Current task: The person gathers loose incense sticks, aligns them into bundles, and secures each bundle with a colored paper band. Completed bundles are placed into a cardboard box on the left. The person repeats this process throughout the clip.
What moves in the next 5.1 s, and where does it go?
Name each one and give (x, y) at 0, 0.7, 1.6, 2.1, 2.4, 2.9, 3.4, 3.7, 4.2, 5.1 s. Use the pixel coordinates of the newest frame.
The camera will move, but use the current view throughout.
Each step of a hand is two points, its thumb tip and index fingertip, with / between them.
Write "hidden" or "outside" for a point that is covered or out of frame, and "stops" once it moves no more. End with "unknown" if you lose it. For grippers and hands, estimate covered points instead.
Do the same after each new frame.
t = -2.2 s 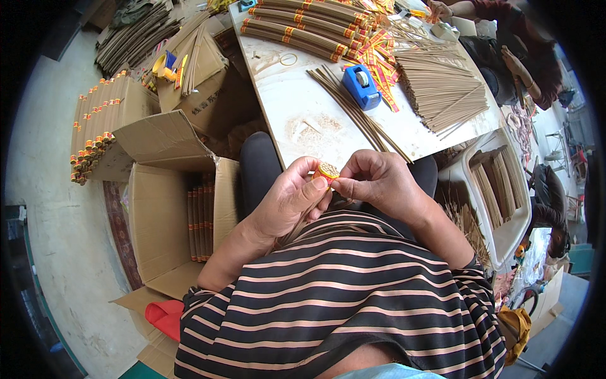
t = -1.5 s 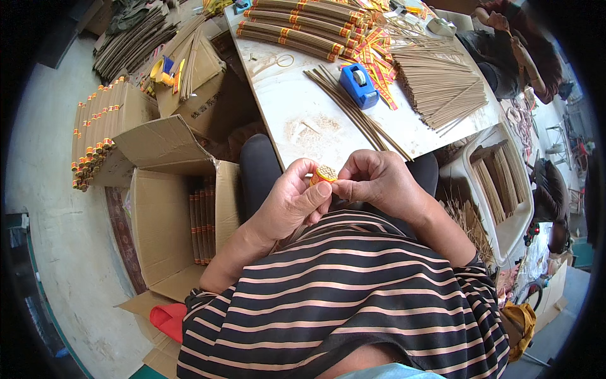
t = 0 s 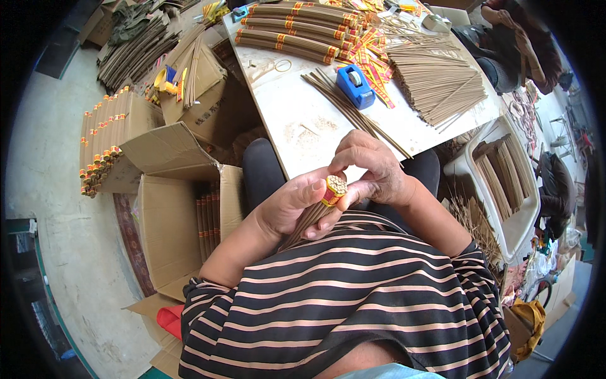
banded incense stick bundle: (311, 218) (309, 224) (320, 135) (335, 152) (333, 137) (330, 160) (321, 153) (281, 128) (286, 141) (261, 140)
left hand: (319, 179)/(349, 189) (317, 183)/(356, 184) (313, 73)/(317, 93) (338, 102)/(343, 109) (332, 80)/(327, 81) (238, 60)/(295, 75) (213, 53)/(240, 73) (180, 53)/(200, 73) (190, 60)/(212, 78) (156, 88)/(189, 80)
right hand: (344, 211)/(336, 170) (346, 187)/(333, 171) (312, 156)/(327, 145) (312, 164)/(324, 151) (319, 144)/(335, 134) (308, 181)/(324, 175) (317, 170)/(300, 128) (326, 172)/(340, 157) (322, 194)/(331, 190) (327, 201)/(337, 199)

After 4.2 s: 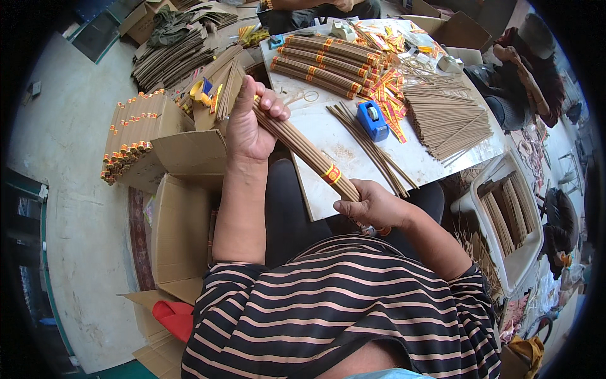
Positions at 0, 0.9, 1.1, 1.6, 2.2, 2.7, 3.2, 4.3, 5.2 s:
banded incense stick bundle: (311, 155) (290, 153) (286, 160) (276, 158) (266, 176) (263, 177) (165, 182) hidden hidden
left hand: (243, 75)/(258, 94) (207, 92)/(237, 92) (198, 108)/(224, 104) (212, 121)/(238, 108) (196, 118)/(207, 128) (190, 122)/(204, 130) (153, 165)/(171, 167) (245, 242)/(247, 238) (294, 156)/(296, 152)
right hand: (335, 207)/(343, 206) (338, 215)/(347, 216) (338, 220)/(344, 225) (334, 223)/(345, 225) (322, 231)/(338, 233) (317, 230)/(331, 232) (309, 200)/(305, 179) (399, 165)/(398, 167) (461, 142)/(452, 128)

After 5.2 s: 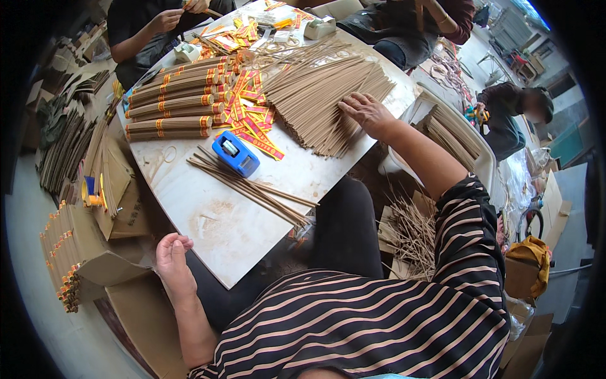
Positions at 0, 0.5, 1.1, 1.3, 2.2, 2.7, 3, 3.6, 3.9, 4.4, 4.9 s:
large bunch of loose incense sticks: hidden (355, 121) (356, 118) (357, 118) (367, 126) (274, 214) (190, 247) (135, 257) (145, 254) (214, 245) (245, 280)
single incense stick: hidden hidden hidden hidden (370, 177) hidden hidden hidden hidden (408, 162) (212, 294)
left hand: (176, 242)/(177, 235) (195, 237)/(195, 232) (198, 239)/(199, 235) (199, 239)/(200, 234) (200, 243)/(203, 237) (293, 207)/(290, 193) (83, 215)/(85, 228) (69, 232)/(76, 247) (76, 232)/(82, 245) (144, 219)/(147, 230) (188, 235)/(205, 223)
right hand: (357, 114)/(341, 103) (357, 116)/(352, 112) (358, 115)/(355, 111) (359, 115)/(356, 111) (365, 128)/(363, 124) (281, 246)/(280, 229) (348, 227)/(342, 222) (346, 168)/(345, 168) (354, 177)/(357, 173) (413, 177)/(414, 163) (295, 308)/(282, 279)

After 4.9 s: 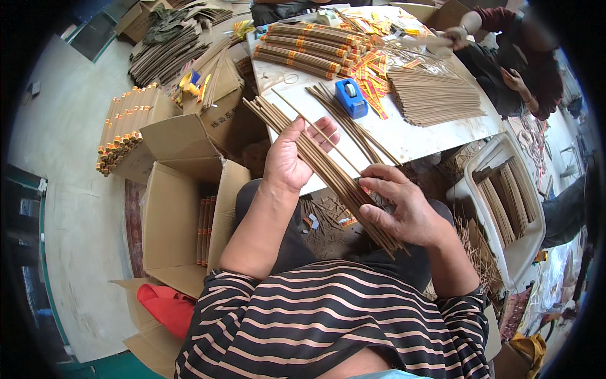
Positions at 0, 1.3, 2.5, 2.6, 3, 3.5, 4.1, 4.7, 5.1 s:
large bunch of loose incense sticks: (327, 172) (290, 95) (304, 150) (305, 151) (287, 144) (299, 149) (302, 147) (297, 144) (302, 155)
small bunch of loose incense sticks: (352, 127) (352, 127) (352, 127) (352, 127) (352, 127) (353, 122) (332, 102) hidden hidden
single incense stick: hidden hidden hidden hidden hidden hidden hidden (338, 109) (356, 130)
left hand: (297, 118)/(315, 118) (305, 85)/(300, 89) (291, 107)/(292, 118) (292, 109)/(294, 119) (266, 106)/(269, 121) (276, 107)/(282, 121) (282, 107)/(292, 117) (280, 110)/(284, 118) (280, 112)/(284, 122)
right hand: (362, 212)/(362, 184) (295, 137)/(301, 130) (317, 196)/(319, 199) (318, 194)/(324, 193) (326, 183)/(335, 189) (376, 150)/(384, 148) (361, 143)/(366, 142) (357, 149)/(361, 142) (370, 150)/(371, 146)

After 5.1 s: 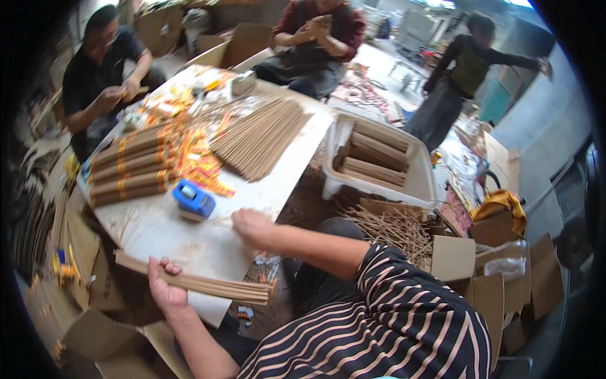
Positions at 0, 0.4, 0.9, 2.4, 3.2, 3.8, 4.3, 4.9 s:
large bunch of loose incense sticks: (194, 281) (196, 278) (157, 248) (190, 276) (196, 284) (182, 279) (181, 280) (194, 274)
single incense stick: (218, 223) (202, 270) hidden hidden hidden hidden hidden hidden
left hand: (149, 256)/(159, 264) (155, 251)/(164, 251) (169, 230)/(161, 226) (160, 244)/(164, 254) (143, 249)/(157, 247) (151, 249)/(157, 261) (147, 253)/(158, 263) (146, 247)/(154, 256)
right hand: (241, 231)/(240, 226) (221, 274)/(226, 269) (185, 272)/(179, 245) (230, 308)/(231, 297) (235, 311)/(244, 307) (228, 290)/(230, 277) (225, 286)/(228, 280) (378, 226)/(374, 222)

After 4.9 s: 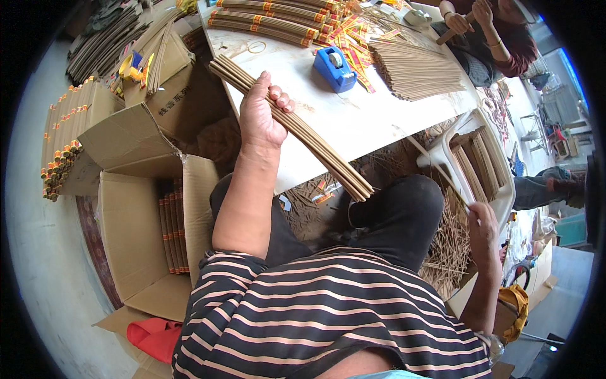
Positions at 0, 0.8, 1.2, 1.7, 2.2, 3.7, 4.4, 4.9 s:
large bunch of loose incense sticks: (295, 128) (304, 136) (300, 141) (295, 133) (299, 139) (296, 136) (291, 136) (288, 128)
left hand: (264, 72)/(266, 85) (292, 81)/(289, 90) (281, 78)/(278, 91) (283, 79)/(281, 91) (290, 84)/(284, 92) (287, 83)/(284, 90) (283, 84)/(278, 88) (283, 81)/(279, 90)
right hand: (471, 214)/(471, 209) (315, 178)/(313, 183) (313, 189)/(320, 188) (312, 184)/(322, 181) (309, 186)/(316, 184) (302, 179)/(313, 181) (300, 182)/(310, 185) (301, 174)/(313, 173)

